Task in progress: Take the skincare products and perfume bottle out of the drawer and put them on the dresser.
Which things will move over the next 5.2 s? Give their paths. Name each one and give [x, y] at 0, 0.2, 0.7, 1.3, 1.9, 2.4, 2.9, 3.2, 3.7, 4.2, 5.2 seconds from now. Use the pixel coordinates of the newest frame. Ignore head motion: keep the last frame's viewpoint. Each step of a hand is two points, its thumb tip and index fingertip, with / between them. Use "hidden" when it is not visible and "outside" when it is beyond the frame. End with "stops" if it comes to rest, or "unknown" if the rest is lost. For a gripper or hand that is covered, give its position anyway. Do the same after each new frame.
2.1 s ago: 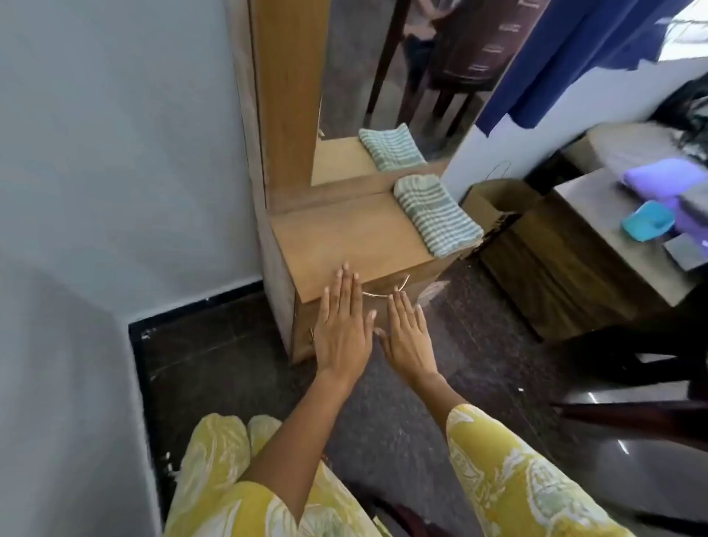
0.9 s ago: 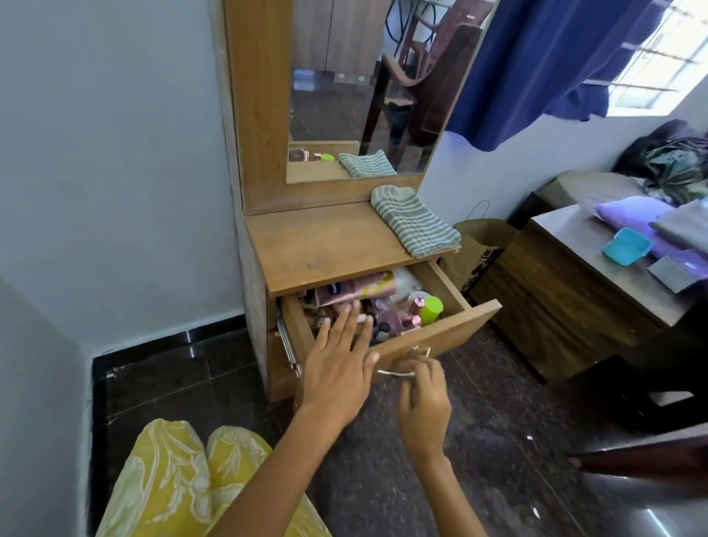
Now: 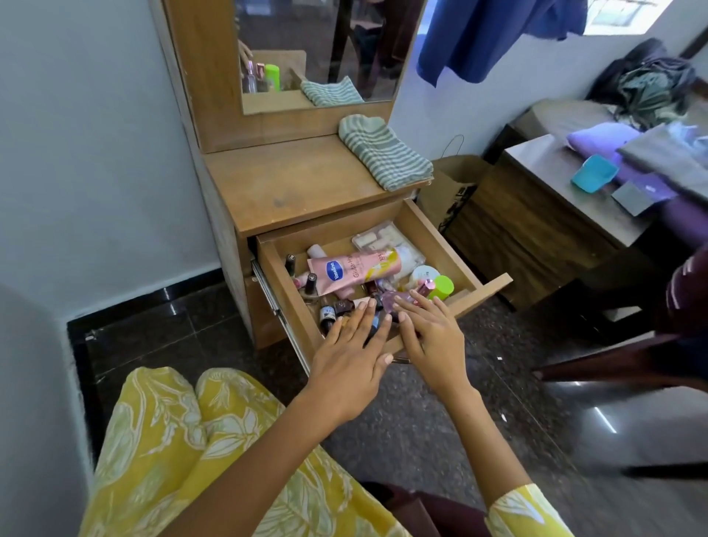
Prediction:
pink Vaseline lotion tube: [356, 268] [356, 268] [351, 255] [350, 253] [319, 159] [239, 107] [232, 100] stops
pink bottle with white cap: [322, 256] [322, 256] [322, 256] [322, 256] [322, 256] [322, 256] [322, 256] [322, 256] [325, 261] [324, 165] [268, 123]
left hand: [389, 343]/[387, 301] [391, 337]/[385, 295] [329, 266]/[332, 249] [324, 263]/[325, 242] [327, 224]/[298, 191] [254, 149]/[226, 125] [243, 169]/[224, 148] [282, 215]/[275, 189] [287, 241]/[277, 196] [295, 244]/[272, 192] [292, 249]/[272, 194]
right hand: [402, 311]/[391, 304] [400, 312]/[391, 302] [354, 258]/[348, 249] [350, 277]/[344, 248] [287, 181]/[323, 148] [248, 141]/[257, 116] [266, 158]/[273, 132] [334, 250]/[321, 245] [328, 270]/[338, 260] [312, 195]/[327, 175] [324, 202]/[315, 189]

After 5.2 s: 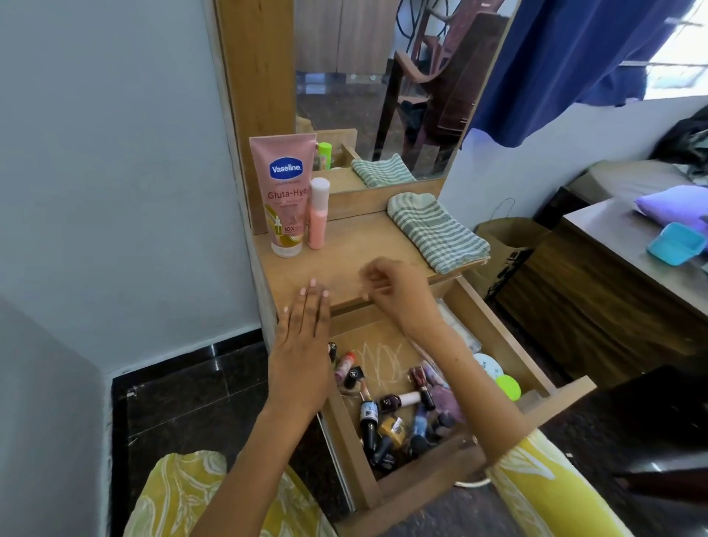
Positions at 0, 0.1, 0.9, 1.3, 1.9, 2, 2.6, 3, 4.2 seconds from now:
lime green bottle: [507, 389] [506, 388] [501, 381] [427, 299] [347, 241] [346, 234] [336, 221] stops
pink perfume bottle: [446, 401] [446, 401] [446, 401] [446, 401] hidden hidden hidden [461, 401] [398, 296]
right hand: [370, 289]/[362, 275] [405, 326]/[393, 319] [502, 385]/[490, 364] [430, 304]/[423, 277] [339, 246]/[357, 228] [339, 240]/[356, 226] [372, 279]/[369, 260] [454, 394]/[454, 385] [394, 297]/[390, 273]

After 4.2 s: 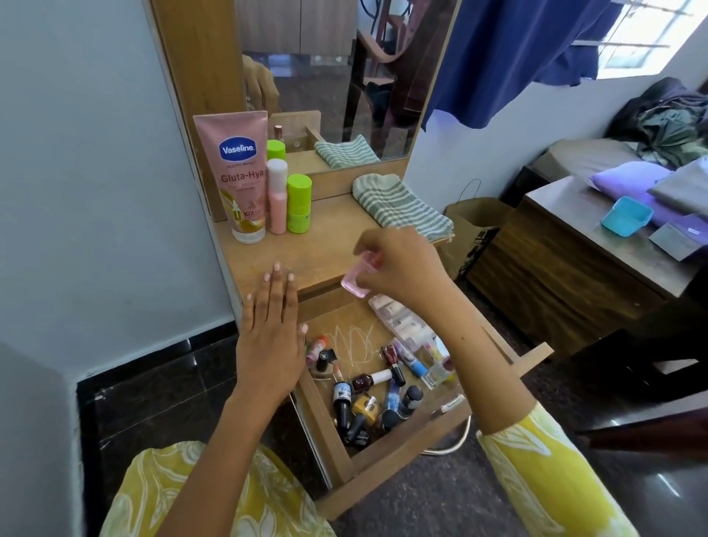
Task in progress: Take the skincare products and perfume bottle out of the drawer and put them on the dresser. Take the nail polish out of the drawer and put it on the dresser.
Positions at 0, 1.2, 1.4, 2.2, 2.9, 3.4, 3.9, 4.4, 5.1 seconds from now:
pink perfume bottle: [361, 275] [318, 202] stops
clear perfume bottle: [441, 374] hidden hidden [441, 367] [378, 263] [340, 213] [338, 200] stops
clear nail polish with black cap: [323, 364] [323, 364] [323, 364] [323, 364] [323, 364] [323, 364] [323, 364] [323, 364] [300, 300]
left hand: [302, 316]/[283, 268] [301, 316]/[278, 267] [301, 317]/[278, 269] [306, 319]/[283, 271] [308, 320]/[287, 271] [306, 319]/[282, 272] [306, 321]/[282, 272] [299, 320]/[287, 272] [316, 310]/[305, 289]
right hand: [358, 277]/[354, 253] [319, 227]/[324, 220] [334, 248]/[338, 221] [432, 369]/[431, 344] [368, 261]/[378, 232] [341, 219]/[347, 204] [345, 223]/[346, 203] [334, 347]/[318, 336] [306, 302]/[302, 284]

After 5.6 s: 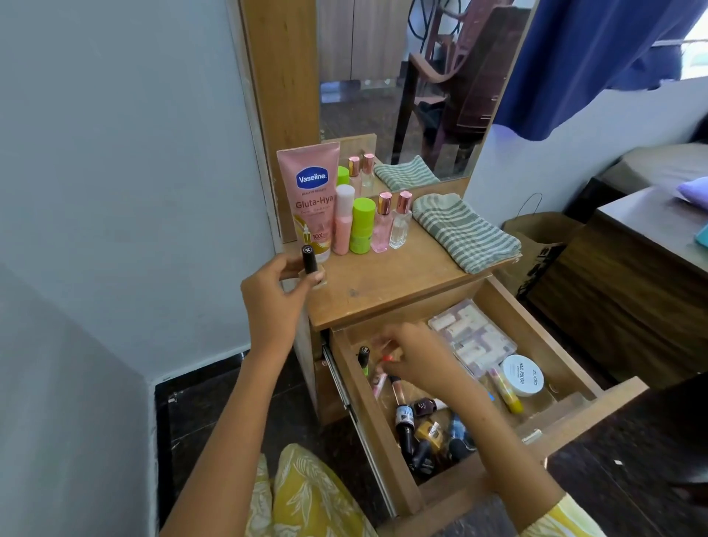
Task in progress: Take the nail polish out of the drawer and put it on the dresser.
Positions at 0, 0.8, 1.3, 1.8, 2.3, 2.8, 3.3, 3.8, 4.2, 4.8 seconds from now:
green nail polish: [365, 361] [365, 274] [340, 257] stops
black nail polish with pale label: [405, 426] [405, 426] [405, 426] [405, 426] [405, 427] [397, 408] [378, 280] [356, 256] stops
yellow nail polish: [428, 436] [428, 436] [428, 436] [428, 436] [428, 436] [428, 436] [428, 436] [428, 436] [428, 436] [403, 399]
left hand: [325, 270]/[313, 258] [324, 275]/[315, 268] [318, 273]/[304, 257] [354, 336]/[346, 306] [352, 339]/[343, 301] stops
right hand: [382, 362]/[368, 342] [368, 275]/[362, 248] [345, 265]/[348, 240] [391, 376]/[374, 370] [417, 416]/[387, 421] [402, 411]/[381, 396] [374, 285]/[380, 269] [362, 272]/[370, 250] [403, 381]/[393, 377] [397, 392]/[396, 384]

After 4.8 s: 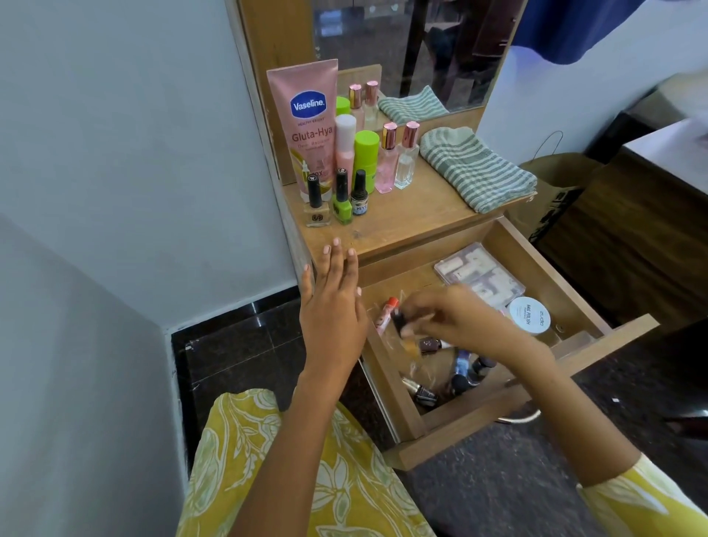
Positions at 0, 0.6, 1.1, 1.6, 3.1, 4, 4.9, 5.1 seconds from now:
yellow nail polish: [407, 337] [382, 190] [377, 184] stops
glitter nail polish with wide black cap: [419, 393] [419, 393] [419, 393] [412, 381] [310, 226] [323, 221] stops
dark nail polish with white cap: [435, 345] [435, 345] [435, 345] [435, 345] [435, 345] [414, 278] [348, 216] [348, 216]
left hand: [353, 281]/[347, 240] [353, 283]/[348, 243] [350, 284]/[345, 243] [353, 280]/[347, 241] [325, 233]/[308, 218] [330, 246]/[310, 227] [370, 275]/[348, 247] [377, 277]/[349, 248]
right hand: [401, 330]/[401, 323] [387, 185]/[386, 168] [402, 260]/[397, 254] [408, 371]/[407, 363] [440, 315]/[435, 304] [409, 290]/[408, 279] [379, 258]/[375, 245] [439, 336]/[437, 338]

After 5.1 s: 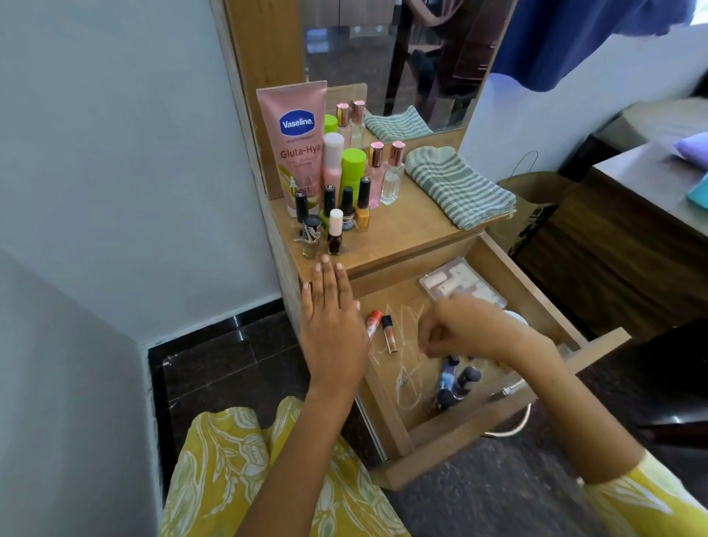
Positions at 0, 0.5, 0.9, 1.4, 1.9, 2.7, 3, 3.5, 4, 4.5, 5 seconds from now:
glitter nail polish with wide black cap: [444, 400] [422, 371] [365, 231] [354, 230] stops
grey nail polish with wide black cap: [467, 380] [467, 380] [467, 380] [467, 377] [468, 375] [377, 221] stops
blue nail polish: [447, 378] [447, 378] [447, 378] [447, 378] [447, 378] [447, 378] [447, 378] [437, 372] [412, 254] [393, 212] [391, 200]
left hand: [364, 293]/[335, 263] [361, 298]/[332, 263] [368, 300]/[336, 258] [365, 300]/[335, 261] [374, 304]/[337, 258] [369, 299]/[338, 258] [369, 300]/[340, 258] [367, 305]/[339, 259] [373, 302]/[338, 258] [371, 300]/[338, 255] [367, 303]/[339, 257]
right hand: [424, 351]/[423, 353] [415, 381]/[416, 366] [356, 235]/[363, 217] [358, 253]/[366, 223] [454, 385]/[461, 359] [374, 224]/[379, 210] [397, 252]/[398, 235] [436, 363]/[421, 362] [398, 266]/[405, 249] [381, 220]/[389, 207] [386, 213]/[396, 201]

